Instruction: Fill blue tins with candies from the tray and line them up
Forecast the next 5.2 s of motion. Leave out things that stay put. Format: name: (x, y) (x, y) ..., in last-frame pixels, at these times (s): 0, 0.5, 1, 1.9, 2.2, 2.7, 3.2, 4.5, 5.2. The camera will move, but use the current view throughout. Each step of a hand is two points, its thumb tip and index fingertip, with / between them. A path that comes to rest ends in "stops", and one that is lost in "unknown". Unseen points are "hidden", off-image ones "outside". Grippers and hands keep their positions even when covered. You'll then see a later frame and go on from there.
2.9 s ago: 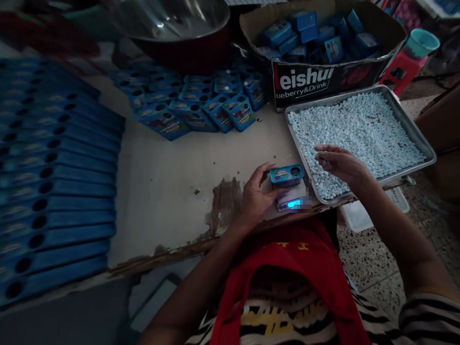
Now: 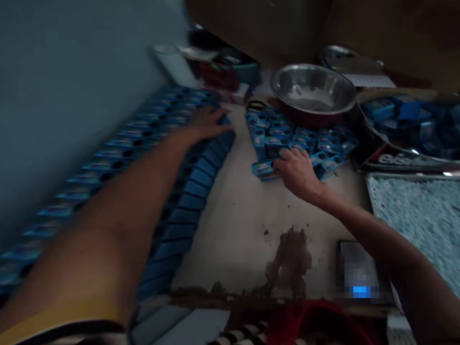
blue candy tin: (267, 170) (364, 256) (367, 258) (367, 258) (367, 257) (423, 230) (411, 219) (376, 266) (376, 266)
right hand: (280, 165)/(277, 172) (378, 261)/(372, 265) (394, 233)/(384, 227) (423, 240)/(427, 240) (404, 241)/(407, 237) (400, 200)/(392, 211) (393, 204)/(389, 211) (396, 205)/(401, 206) (397, 203)/(402, 204)

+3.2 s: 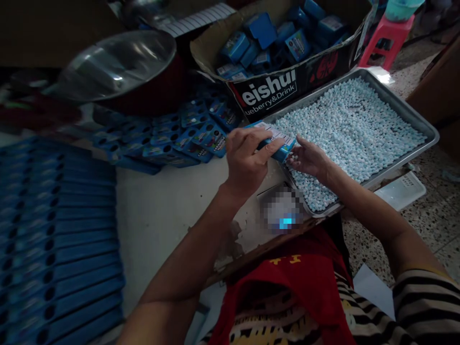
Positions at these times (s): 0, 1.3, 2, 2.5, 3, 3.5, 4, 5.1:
blue candy tin: (275, 141) (267, 200) (267, 200) (267, 200) (275, 147) (266, 163) (270, 202) (271, 199)
left hand: (272, 143)/(279, 139) (253, 214)/(233, 201) (237, 215)/(217, 206) (271, 208)/(249, 192) (270, 149)/(283, 142) (270, 171)/(255, 160) (276, 210)/(259, 194) (241, 218)/(224, 209)
right hand: (296, 135)/(289, 144) (297, 134)/(300, 133) (300, 132)/(299, 130) (295, 142)/(292, 136) unknown

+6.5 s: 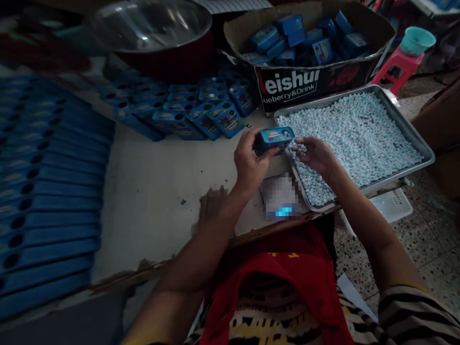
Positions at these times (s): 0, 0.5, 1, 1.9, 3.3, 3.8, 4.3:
blue candy tin: (275, 139) (274, 183) (275, 182) (275, 182) (275, 182) (274, 183) (267, 179)
left hand: (278, 146)/(265, 134) (273, 194)/(257, 173) (199, 202)/(187, 185) (250, 197)/(234, 178) (257, 196)/(243, 177) (272, 198)/(266, 171) (268, 185)/(270, 170)
right hand: (301, 138)/(299, 139) (293, 138)/(298, 140) (336, 121)/(339, 121) (339, 135)/(339, 140) (311, 149)/(314, 147) (317, 154)/(317, 149) (276, 133)/(271, 129)

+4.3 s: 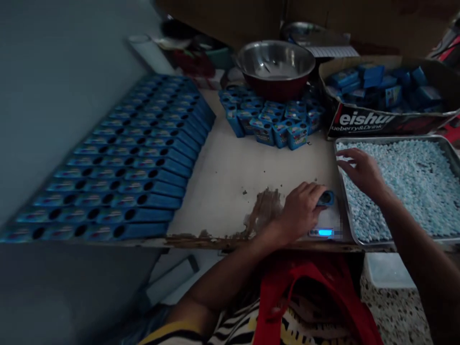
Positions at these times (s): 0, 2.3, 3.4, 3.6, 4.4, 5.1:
blue candy tin: (298, 135) (298, 135) (325, 203) (340, 178) (325, 181) (331, 209)
left hand: (320, 204)/(326, 192) (270, 175)/(276, 154) (324, 209)/(322, 197) (338, 172)/(347, 170) (330, 192)/(315, 178) (291, 211)/(283, 194)
right hand: (339, 161)/(333, 156) (370, 193)/(370, 190) (367, 195)/(364, 192) (370, 164)/(366, 173) (360, 171)/(359, 168) (361, 188)/(368, 188)

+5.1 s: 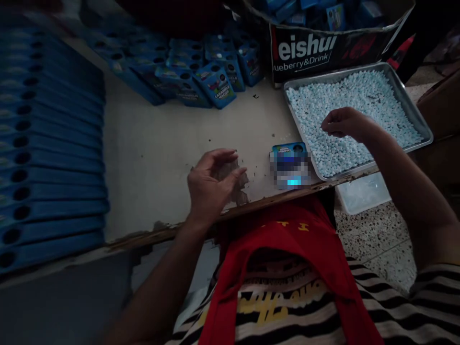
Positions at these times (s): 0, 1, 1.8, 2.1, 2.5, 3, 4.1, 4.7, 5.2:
blue candy tin: (289, 154) (289, 154) (301, 129) (311, 123) (285, 138) (288, 155) (288, 155) (286, 153) (195, 90)
left hand: (248, 169)/(234, 154) (246, 165)/(233, 152) (295, 133)/(299, 126) (301, 126)/(305, 115) (288, 151)/(271, 138) (254, 166)/(237, 148) (249, 163)/(239, 153) (282, 165)/(273, 147) (216, 112)/(202, 85)
right hand: (318, 130)/(324, 127) (323, 135)/(331, 129) (327, 103)/(324, 111) (330, 118)/(326, 119) (326, 133)/(324, 121) (294, 129)/(305, 138) (293, 138)/(300, 133) (295, 140)/(295, 140) (275, 92)/(270, 86)

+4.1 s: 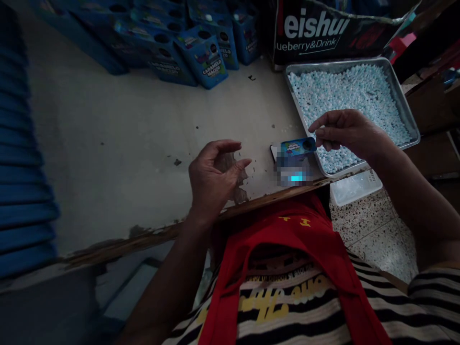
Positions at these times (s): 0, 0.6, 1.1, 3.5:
blue candy tin: (298, 149) (296, 148) (192, 63) hidden
left hand: (252, 157)/(239, 145) (287, 160)/(278, 140) (212, 93)/(196, 57) unknown
right hand: (306, 133)/(312, 127) (307, 135)/(305, 134) (280, 78)/(274, 69) outside

